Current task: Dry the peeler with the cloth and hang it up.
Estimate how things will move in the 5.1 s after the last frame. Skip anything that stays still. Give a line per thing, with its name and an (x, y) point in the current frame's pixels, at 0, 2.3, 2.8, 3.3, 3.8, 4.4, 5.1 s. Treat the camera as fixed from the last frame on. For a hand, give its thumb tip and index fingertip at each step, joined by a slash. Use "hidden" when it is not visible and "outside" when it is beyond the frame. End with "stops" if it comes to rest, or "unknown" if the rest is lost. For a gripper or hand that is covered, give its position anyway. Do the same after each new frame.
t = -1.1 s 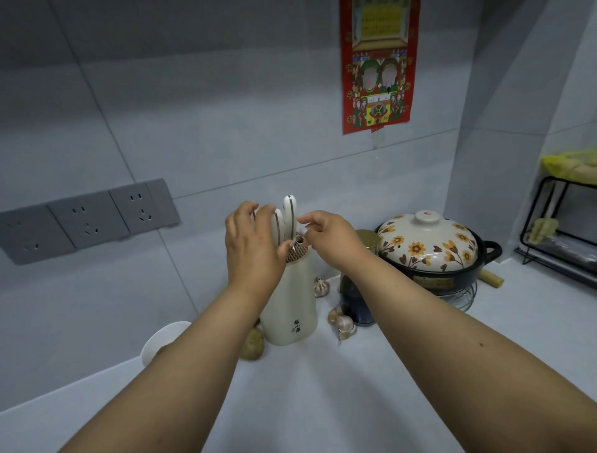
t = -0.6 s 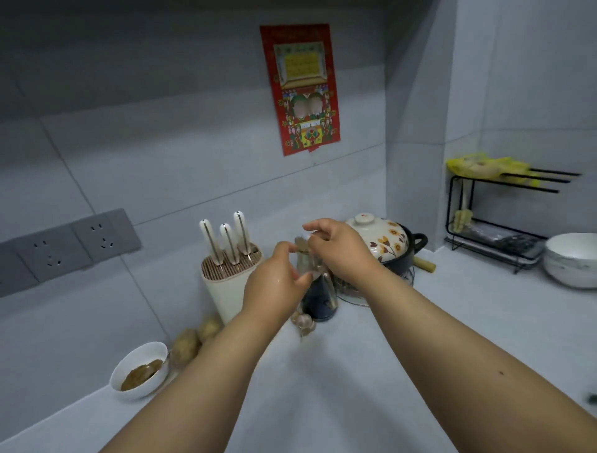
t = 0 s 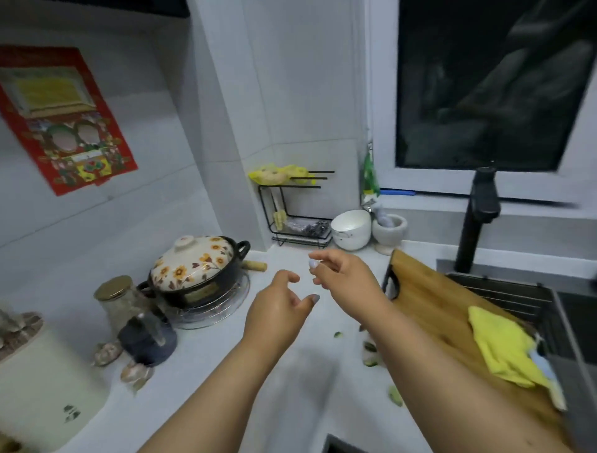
light blue peeler: (539, 362) (558, 342) (589, 299) outside (573, 287) (560, 277) (531, 271)
yellow cloth: (505, 346) outside outside (593, 295) (560, 296) (551, 293) (539, 289)
left hand: (316, 289)/(298, 274) (542, 364)/(523, 354) (540, 327)/(544, 329) (550, 310)/(566, 307) (520, 306)/(524, 303) (502, 281)/(508, 286) (458, 285)/(470, 287)
right hand: (308, 260)/(305, 255) outside outside (550, 286)/(555, 292) (521, 293)/(524, 289) (525, 279)/(528, 279) (532, 277)/(521, 278)

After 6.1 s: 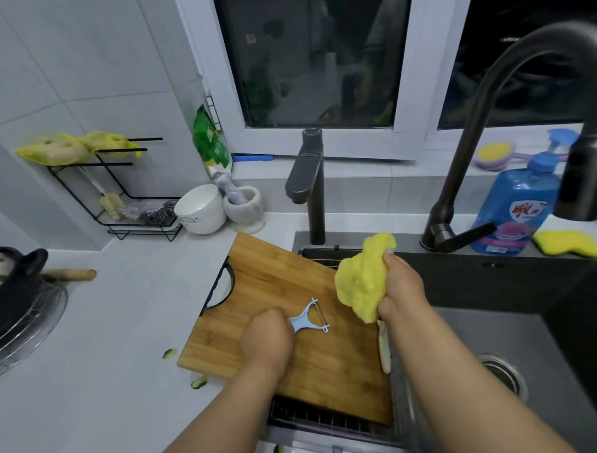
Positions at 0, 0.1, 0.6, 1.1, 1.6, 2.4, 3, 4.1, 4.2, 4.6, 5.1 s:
light blue peeler: (302, 322) (308, 324) (373, 348) (380, 366) stops
yellow cloth: (364, 278) (371, 278) (406, 270) (420, 273) (420, 273) (390, 275) (355, 283) (307, 319) (300, 327) (301, 317) (301, 317)
small white-handled knife: (382, 329) (382, 329) (382, 329) (382, 329) (392, 337) (364, 274) (348, 286) (215, 305) (199, 302) (34, 347) outside
left hand: (281, 317)/(284, 327) (286, 318)/(287, 320) (372, 320)/(383, 317) (377, 317)/(391, 321) (381, 325)/(386, 323) (364, 275)/(341, 261) (359, 286)/(333, 273) (220, 315)/(226, 316) (203, 305)/(216, 309) (70, 311)/(94, 321) outside
right hand: (382, 248)/(372, 251) (389, 247)/(379, 250) (429, 242)/(420, 242) (446, 245)/(432, 245) (447, 244)/(436, 244) (401, 249)/(394, 252) (352, 261)/(364, 257) (285, 274)/(301, 268) (264, 268)/(276, 262) (79, 365)/(38, 334) outside

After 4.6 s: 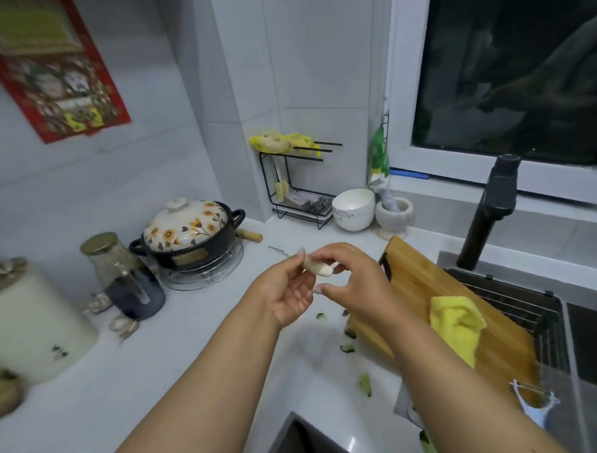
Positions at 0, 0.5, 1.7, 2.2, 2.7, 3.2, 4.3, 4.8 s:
yellow cloth: (457, 325) (457, 325) (457, 325) (457, 325) (457, 325) (457, 325) (474, 323) (447, 337)
small white-handled knife: (309, 264) (131, 263) hidden outside hidden hidden hidden hidden
left hand: (308, 252)/(318, 264) (133, 249)/(147, 264) (19, 292)/outside (102, 270)/(90, 249) (276, 265)/(275, 251) (439, 310)/(421, 294) (481, 288)/(475, 296) (442, 298)/(431, 297)
right hand: (314, 289)/(307, 258) (146, 271)/(134, 253) outside (89, 221)/(95, 215) (280, 226)/(278, 231) (479, 288)/(475, 303) (525, 329)/(524, 340) unknown

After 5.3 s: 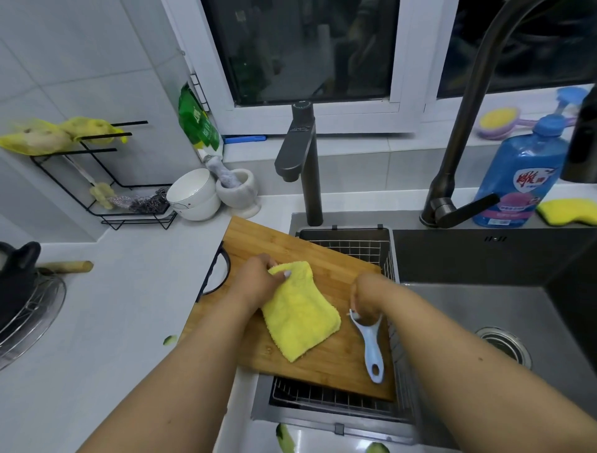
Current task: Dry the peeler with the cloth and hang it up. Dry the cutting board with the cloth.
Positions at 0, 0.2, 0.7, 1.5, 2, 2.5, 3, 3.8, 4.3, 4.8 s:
light blue peeler: (370, 342) (341, 302) (247, 248) (125, 172) (123, 168) (88, 168) (92, 175) stops
yellow cloth: (298, 310) (295, 312) (279, 305) (279, 305) (279, 305) (279, 305) (279, 305) (279, 305) (279, 305) (295, 301)
wooden cutting board: (293, 310) (293, 310) (293, 310) (293, 310) (293, 310) (293, 310) (293, 310) (264, 306) (294, 305) (325, 308)
left hand: (290, 269)/(278, 272) (288, 267)/(280, 263) (240, 250)/(237, 242) (126, 169)/(120, 169) (120, 161)/(117, 164) (86, 166)/(83, 171) (165, 204)/(162, 209) (203, 248)/(207, 273) (220, 248)/(223, 270) (238, 260)/(236, 285)
right hand: (358, 304)/(358, 300) (337, 273)/(337, 270) (265, 245)/(268, 250) (125, 176)/(132, 190) (119, 177)/(129, 182) (119, 177)/(128, 169) (169, 178)/(175, 176) (326, 267)/(324, 285) (349, 241)/(349, 259) (288, 290)/(303, 270)

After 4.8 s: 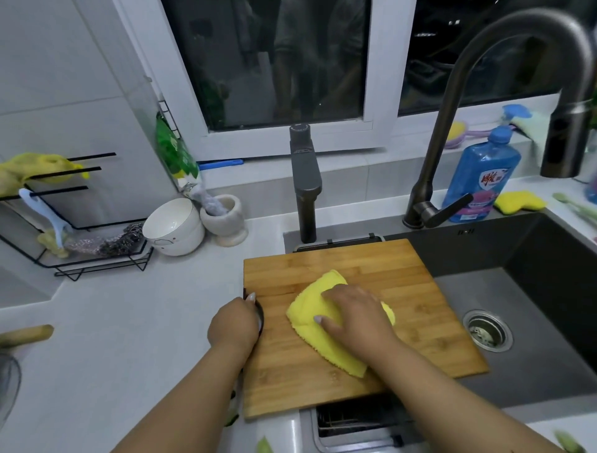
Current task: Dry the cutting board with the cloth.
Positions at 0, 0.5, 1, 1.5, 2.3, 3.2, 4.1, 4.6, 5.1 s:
yellow cloth: (334, 320) (332, 311) (398, 276) (295, 284) (314, 329) (316, 335) (418, 285) (433, 267) (469, 255)
wooden cutting board: (350, 322) (359, 321) (351, 318) (351, 318) (351, 318) (351, 318) (354, 315) (337, 312) (324, 269)
left hand: (247, 291)/(245, 317) (251, 314)/(250, 322) (255, 306)/(257, 281) (272, 302)/(257, 282) (263, 301)/(257, 283) (264, 299)/(258, 283) (252, 284)/(240, 304) (206, 268)/(199, 295) (146, 248)/(174, 251)
right hand: (315, 311)/(321, 289) (302, 327)/(303, 309) (368, 269)/(378, 246) (274, 288)/(271, 268) (295, 348)/(293, 330) (300, 357)/(299, 337) (410, 266)/(417, 253) (454, 236)/(448, 250) (519, 195)/(472, 207)

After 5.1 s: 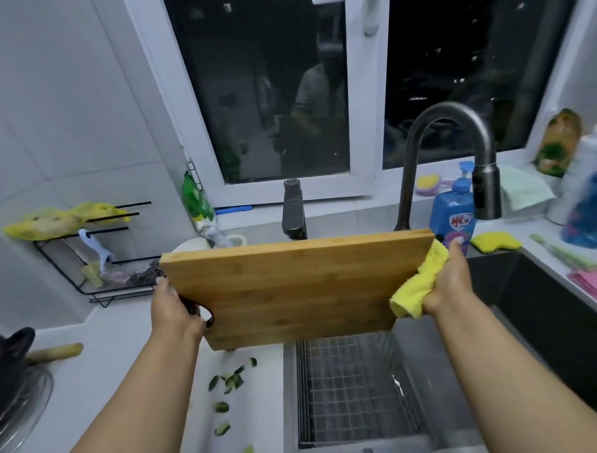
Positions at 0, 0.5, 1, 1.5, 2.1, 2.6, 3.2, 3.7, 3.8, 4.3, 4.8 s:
yellow cloth: (421, 281) (420, 319) (426, 318) (424, 332) (387, 301) (336, 294) (352, 282) (314, 335) (321, 330) (388, 338) (377, 353)
wooden cutting board: (300, 290) (309, 329) (332, 339) (343, 348) stops
left hand: (168, 271)/(188, 273) (220, 313)/(233, 326) (251, 329)/(252, 332) (259, 332)/(257, 354) (267, 343)/(259, 342) (271, 341)/(259, 327) (277, 340)/(263, 325) (274, 338)/(267, 329) (272, 337)/(267, 329) (264, 334)/(264, 329) (268, 335)/(266, 328)
right hand: (455, 232)/(423, 242) (402, 300)/(423, 305) (408, 311)/(436, 316) (404, 326)/(432, 328) (369, 306)/(374, 290) (314, 299)/(317, 282) (347, 288)/(342, 278) (308, 367)/(300, 352) (328, 346)/(314, 326) (377, 351)/(374, 324) (369, 374)/(364, 352)

